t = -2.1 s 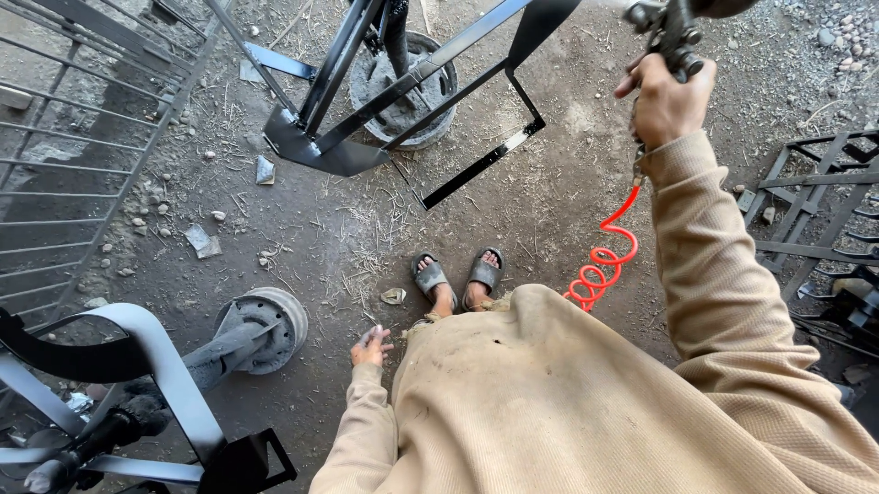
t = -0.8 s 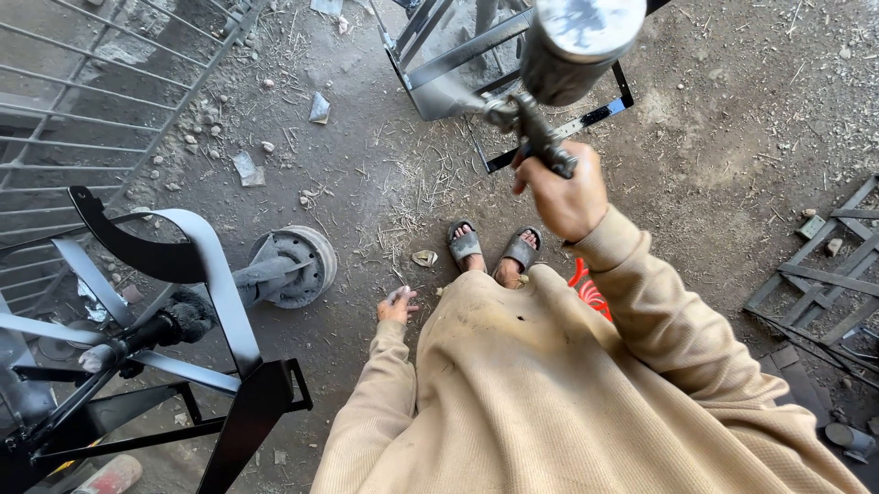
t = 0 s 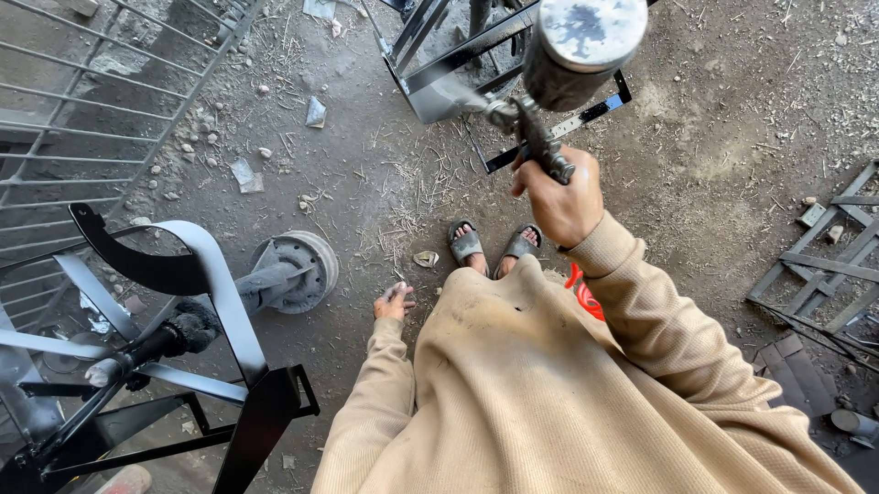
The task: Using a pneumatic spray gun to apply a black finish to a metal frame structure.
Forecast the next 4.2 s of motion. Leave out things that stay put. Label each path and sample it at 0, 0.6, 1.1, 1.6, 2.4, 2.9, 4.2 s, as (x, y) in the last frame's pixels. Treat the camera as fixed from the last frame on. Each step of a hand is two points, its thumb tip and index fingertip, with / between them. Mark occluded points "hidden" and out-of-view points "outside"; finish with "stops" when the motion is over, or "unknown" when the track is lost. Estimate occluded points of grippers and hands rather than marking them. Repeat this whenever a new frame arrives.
metal spray gun with paint cup: (547, 99) (743, 23) (814, 11) (580, 85) outside outside (642, 57)
red coiled air hose: (584, 291) (651, 267) (661, 257) (604, 276) (695, 144) (736, 115) (709, 194)
left hand: (407, 277)/(405, 279) (411, 282)/(411, 281) (414, 288)/(413, 287) (401, 269)/(399, 272) (437, 291)/(434, 289) (467, 279)/(459, 282) (467, 323)/(458, 320)
right hand: (524, 170)/(511, 179) (701, 67)/(681, 81) (764, 55)/(793, 51) (549, 152)/(538, 157) outside/(621, 1) (631, 7)/(616, 10) (624, 124)/(612, 125)

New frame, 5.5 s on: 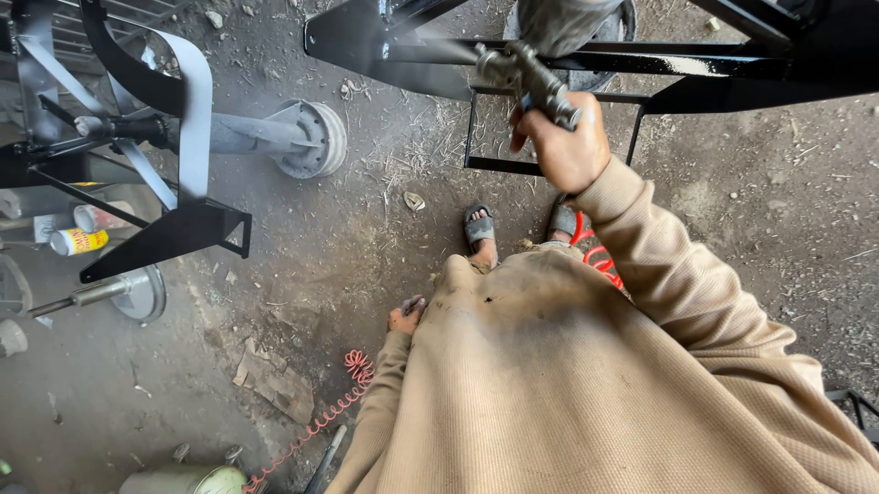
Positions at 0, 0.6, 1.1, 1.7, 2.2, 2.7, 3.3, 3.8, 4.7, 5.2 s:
metal spray gun with paint cup: (538, 63) (526, 75) (538, 74) (536, 59) (553, 35) (532, 43) (504, 57) (507, 92) (486, 177) (495, 167)
red coiled air hose: (596, 258) (600, 255) (603, 251) (603, 249) (601, 241) (596, 243) (576, 244) (568, 254) (489, 326) (490, 313)
left hand: (425, 298)/(425, 293) (431, 293)/(427, 291) (436, 302)/(432, 301) (443, 299)/(438, 298) (440, 295)/(436, 293) (440, 291)/(436, 289) (440, 289)/(436, 288) (433, 298)/(429, 295) (349, 357)/(348, 350) (357, 373)/(357, 366)
right hand: (526, 123)/(514, 135) (509, 138)/(503, 150) (515, 146)/(510, 154) (516, 127)/(508, 133) (528, 102)/(520, 109) (513, 118)/(504, 124) (479, 136)/(471, 143) (490, 154)/(478, 160) (466, 206)/(456, 206) (478, 182)/(467, 182)

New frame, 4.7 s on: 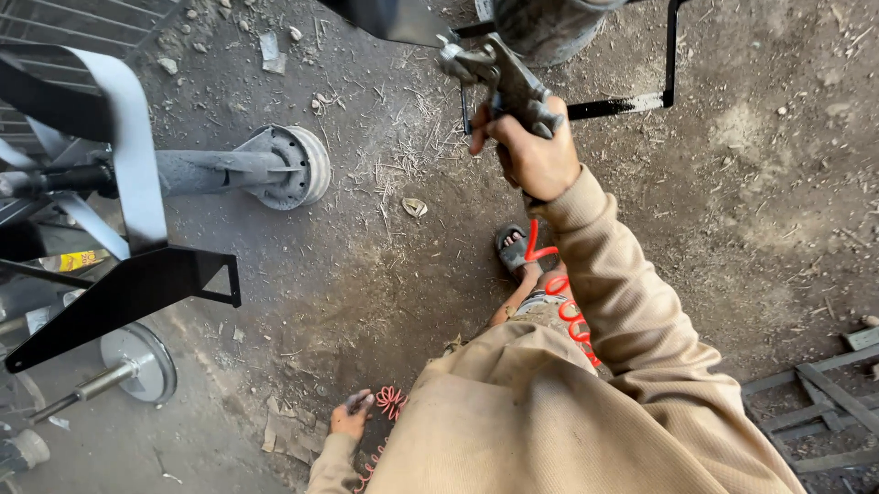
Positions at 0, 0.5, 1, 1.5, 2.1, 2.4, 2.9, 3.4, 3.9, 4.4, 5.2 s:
metal spray gun with paint cup: (514, 66) (520, 65) (514, 62) (554, 78) (498, 55) (522, 67) (500, 63) (519, 79) (474, 66) (541, 71) (586, 63)
red coiled air hose: (566, 302) (555, 287) (554, 294) (577, 309) (541, 304) (559, 305) (540, 309) (554, 309) (529, 306) (580, 313) (649, 293)
left hand: (374, 395)/(372, 387) (388, 413)/(386, 405) (395, 409)/(395, 402) (403, 400)/(402, 392) (403, 396)/(403, 387) (405, 394)/(405, 386) (404, 390)/(403, 382) (405, 396)/(405, 388) (405, 396)/(405, 388) (418, 399)/(419, 393) (475, 438)/(473, 432)
right hand: (491, 124)/(476, 129) (497, 96)/(482, 102) (489, 91)/(476, 100) (539, 118)/(526, 140) (478, 100)/(466, 114) (509, 112)/(496, 132) (486, 117)/(479, 129) (504, 123)/(490, 137) (460, 120)/(449, 128) (520, 119)/(508, 131) (577, 102)/(565, 114)

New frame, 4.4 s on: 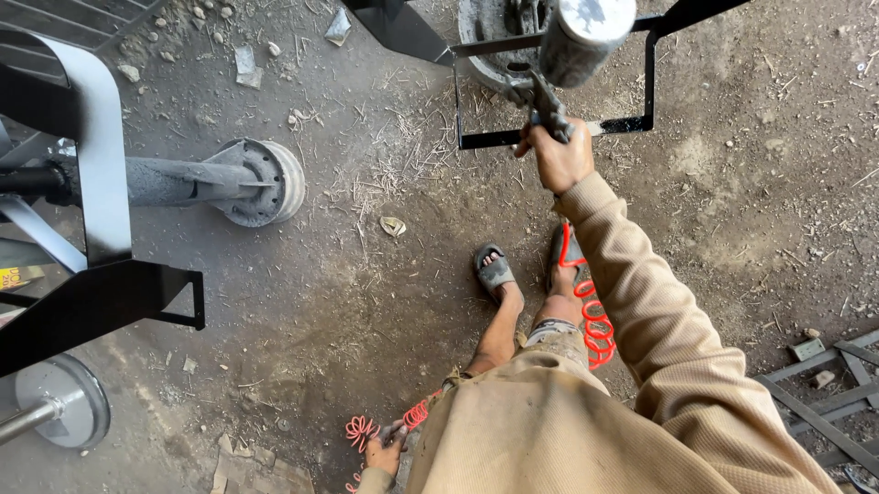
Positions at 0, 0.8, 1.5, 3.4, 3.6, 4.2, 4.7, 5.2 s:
metal spray gun with paint cup: (555, 85) (589, 82) (592, 85) outside outside outside outside outside
red coiled air hose: (593, 318) (652, 299) (665, 283) (871, 308) outside outside outside outside
black welded metal frame with rectangular bracket: (508, 44) (508, 44) (508, 44) outside outside outside outside outside
left hand: (407, 423)/(407, 417) (467, 462)/(465, 456) (491, 463)/(487, 456) outside outside outside outside (629, 305)/(634, 311)
right hand: (532, 130)/(521, 142) (580, 118)/(569, 130) (583, 126)/(574, 139) outside/(852, 198) outside outside outside outside

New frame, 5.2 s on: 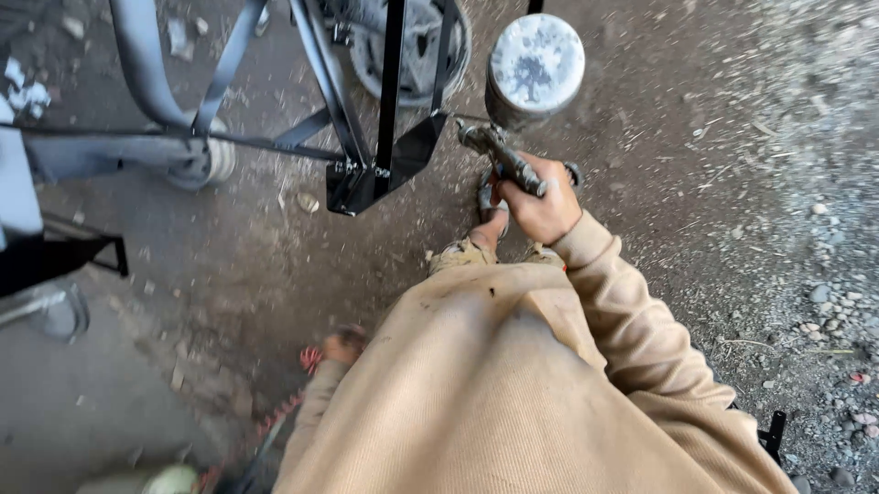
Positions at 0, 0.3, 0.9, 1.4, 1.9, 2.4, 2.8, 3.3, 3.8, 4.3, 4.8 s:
metal spray gun with paint cup: (508, 129) (495, 122) (504, 108) outside outside outside (524, 22) outside outside outside (536, 40)
red coiled air hose: (308, 362) (413, 308) (406, 291) (413, 255) (613, 107) (629, 110) (634, 162) (631, 135) (628, 118) (631, 175) (628, 202)
left hand: (357, 330)/(362, 334) (391, 353)/(390, 360) (418, 353)/(419, 359) (423, 381)/(425, 382) (425, 375)/(428, 381) (408, 354)/(411, 358) (418, 347)/(421, 347) (417, 362)/(419, 365) (422, 368)/(433, 363) (418, 366)/(420, 369) (412, 360)/(415, 361)
right hand: (497, 185)/(497, 189) (503, 171)/(502, 180) (510, 160)/(509, 170) (524, 55)/(517, 67) outside outside (535, 82)/(534, 91) outside outside (559, 25)/(550, 44) (540, 90)/(535, 104)

